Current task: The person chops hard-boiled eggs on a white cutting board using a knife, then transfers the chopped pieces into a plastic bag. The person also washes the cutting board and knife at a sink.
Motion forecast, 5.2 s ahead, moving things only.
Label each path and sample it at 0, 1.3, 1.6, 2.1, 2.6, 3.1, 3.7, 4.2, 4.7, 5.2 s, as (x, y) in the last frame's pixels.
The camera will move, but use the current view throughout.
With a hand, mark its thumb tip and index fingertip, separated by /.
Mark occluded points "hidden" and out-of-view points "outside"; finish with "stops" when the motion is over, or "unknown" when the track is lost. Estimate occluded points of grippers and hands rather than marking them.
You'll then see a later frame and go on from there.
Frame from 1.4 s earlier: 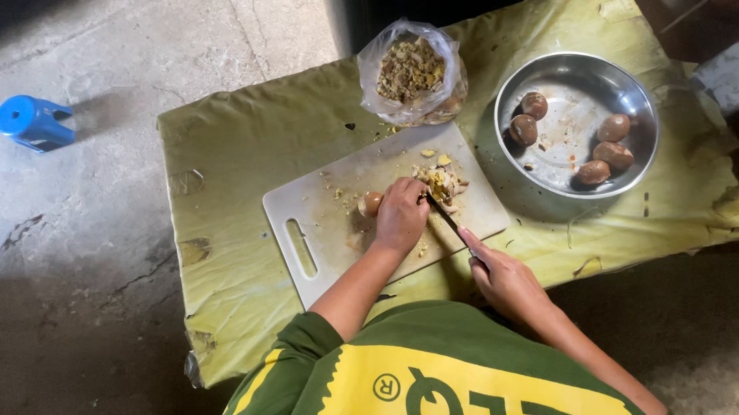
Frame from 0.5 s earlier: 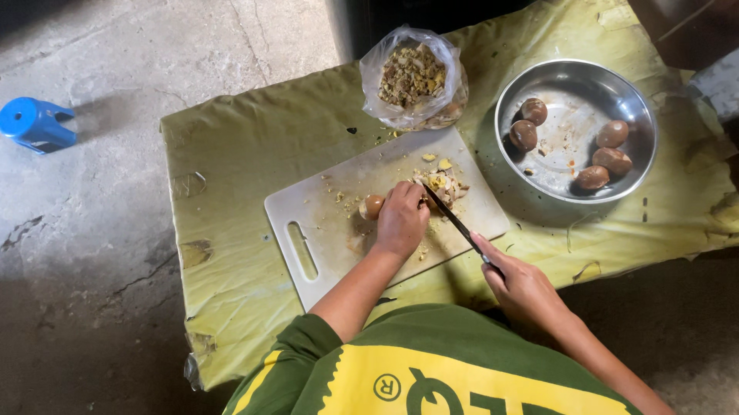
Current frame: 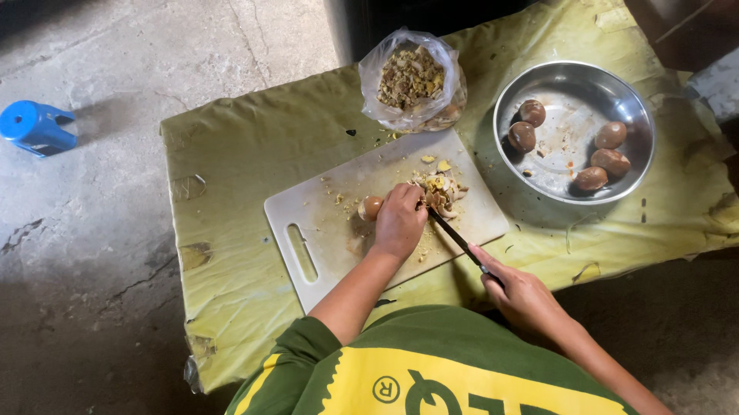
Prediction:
black-handled knife: (460, 241) (448, 235) (464, 238) (443, 221) (446, 236) (433, 226) (454, 237) (448, 235) (449, 236) (444, 228)
brown boiled egg: (371, 209) (371, 209) (371, 209) (373, 207) (392, 209) (389, 207) (398, 209) (403, 208) (407, 203) (408, 202)
left hand: (423, 209)/(422, 193) (413, 206)/(413, 189) (403, 197)/(414, 185) (376, 210)/(369, 196) (387, 214)/(385, 196) (382, 214)/(386, 196) (396, 218)/(403, 199) (408, 217)/(400, 197) (411, 207)/(404, 193) (412, 204)/(403, 190)
right hand: (484, 280)/(471, 243) (472, 272)/(460, 236) (494, 278)/(482, 239) (471, 263)/(460, 228) (480, 271)/(461, 240) (464, 246)/(432, 219) (497, 269)/(472, 239) (471, 279)/(460, 241) (470, 278)/(458, 241) (464, 264)/(450, 228)

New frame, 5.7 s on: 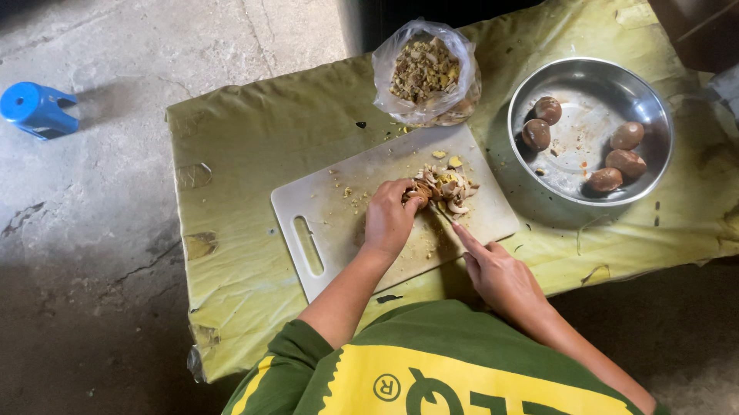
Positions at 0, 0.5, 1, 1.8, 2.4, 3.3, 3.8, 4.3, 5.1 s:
black-handled knife: (450, 224) (446, 224) (444, 223) (439, 226) (437, 223) (430, 225) (429, 226) (430, 233) (441, 223)
brown boiled egg: (417, 196) (413, 198) (411, 197) (405, 199) (397, 200) (392, 204) (392, 204) (393, 206) hidden
left hand: (419, 200)/(409, 183) (416, 199)/(408, 183) (412, 200)/(404, 186) (409, 202)/(400, 188) (405, 204)/(393, 191) (393, 207)/(388, 191) (393, 209)/(388, 193) (390, 210)/(388, 197) (395, 229)/(396, 202)
right hand: (468, 258)/(457, 223) (464, 257)/(452, 222) (463, 258)/(452, 223) (458, 263)/(447, 227) (461, 266)/(449, 228) (454, 264)/(441, 228) (451, 264)/(437, 228) (454, 269)/(439, 233) (466, 264)/(452, 226)

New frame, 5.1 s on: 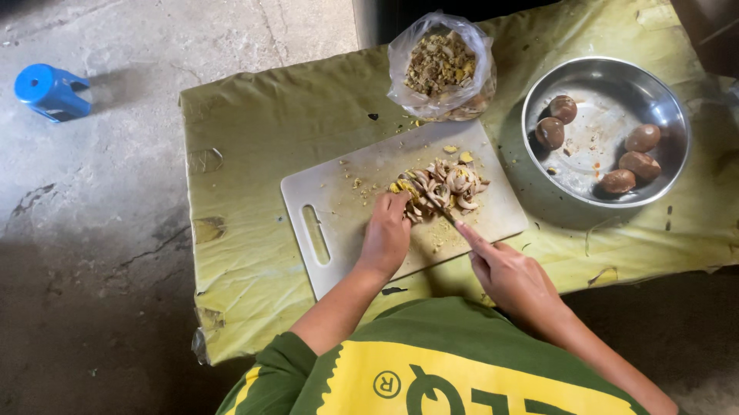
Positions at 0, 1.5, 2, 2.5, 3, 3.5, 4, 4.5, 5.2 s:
black-handled knife: (450, 218) (467, 206) (455, 216) (446, 224) (476, 231) (517, 220) (613, 191) (669, 203) (411, 252)
brown boiled egg: (562, 110) (562, 110) (562, 110) (562, 110) (562, 110) (562, 110) (562, 110) (498, 123) (394, 145)
left hand: (404, 222)/(406, 195) (407, 199)/(408, 177) (408, 203)/(413, 184) (396, 205)/(401, 187) (437, 222)/(462, 201) (429, 183)/(427, 186) (528, 131)/(531, 113) (576, 130)/(578, 116) (402, 158)/(397, 128)
right hand: (473, 259)/(461, 221) (482, 243)/(472, 207) (477, 254)/(465, 216) (472, 263)/(456, 228) (491, 249)/(490, 225) (541, 242)/(542, 226) (645, 233)/(637, 209) (689, 249)/(682, 229) (453, 276)/(431, 253)

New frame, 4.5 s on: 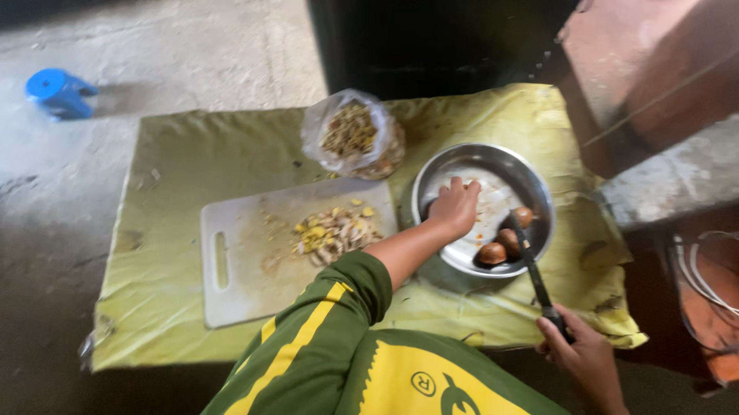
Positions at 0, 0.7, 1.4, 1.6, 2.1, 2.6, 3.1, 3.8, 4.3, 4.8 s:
black-handled knife: (537, 280) (297, 290) (336, 257) (325, 263) (313, 264) (311, 265) (347, 279) (338, 279) (339, 270) (340, 269)
brown boiled egg: (390, 186) (288, 192) (301, 238) (297, 239) (293, 239) (305, 245) (312, 241) stops
left hand: (472, 203)/(476, 191) (294, 204)/(293, 177) (298, 246)/(302, 227) (298, 245)/(293, 226) (296, 245)/(292, 227) (298, 242)/(316, 235) (306, 242)/(317, 231) (311, 246)/(313, 233) stops
right hand: (545, 325)/(547, 306) (330, 318)/(314, 293) (349, 297)/(348, 259) (337, 303)/(336, 268) (325, 306)/(324, 268) (320, 299)/(315, 264) (359, 325)/(359, 285) (346, 324)/(345, 285) (348, 315)/(348, 278) (345, 316)/(344, 278)

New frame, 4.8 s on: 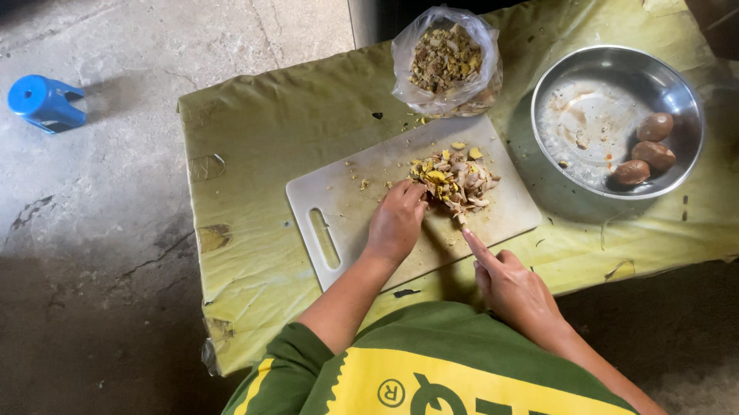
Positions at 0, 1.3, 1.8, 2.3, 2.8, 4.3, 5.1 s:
black-handled knife: (460, 222) (457, 223) (455, 225) (450, 225) (446, 224) (444, 229) (442, 235)
brown boiled egg: (427, 198) (427, 196) (427, 200) (423, 203) (421, 206) (412, 205) (409, 211)
left hand: (425, 205)/(423, 186) (419, 204)/(419, 187) (418, 204)/(419, 186) (421, 204)/(417, 189) (416, 205)/(416, 188) (407, 208)/(409, 197) (402, 211)/(405, 199)
right hand: (479, 271)/(468, 231) (477, 268)/(466, 229) (475, 269)/(465, 228) (470, 266)/(459, 229) (465, 263)/(455, 224) (473, 276)/(459, 238) (471, 279)/(456, 240)

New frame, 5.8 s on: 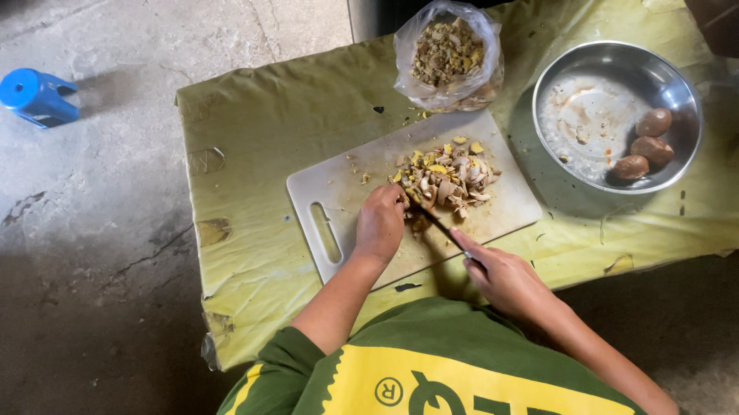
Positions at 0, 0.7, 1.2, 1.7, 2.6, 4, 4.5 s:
black-handled knife: (443, 229) (447, 235) (437, 239) (447, 225) (435, 235) (496, 200) (586, 231)
brown boiled egg: (417, 222) (397, 228) (395, 218) (400, 212) (407, 215) hidden hidden
left hand: (398, 204)/(401, 191) (400, 212)/(394, 197) (405, 234)/(391, 202) (402, 224)/(392, 196) (405, 218)/(412, 208) (416, 224)/(401, 198) (420, 218)/(379, 194)
right hand: (468, 264)/(455, 226) (481, 274)/(461, 237) (464, 272)/(446, 238) (472, 266)/(458, 226) (450, 263)/(436, 224) (495, 256)/(509, 255) (628, 293)/(616, 291)

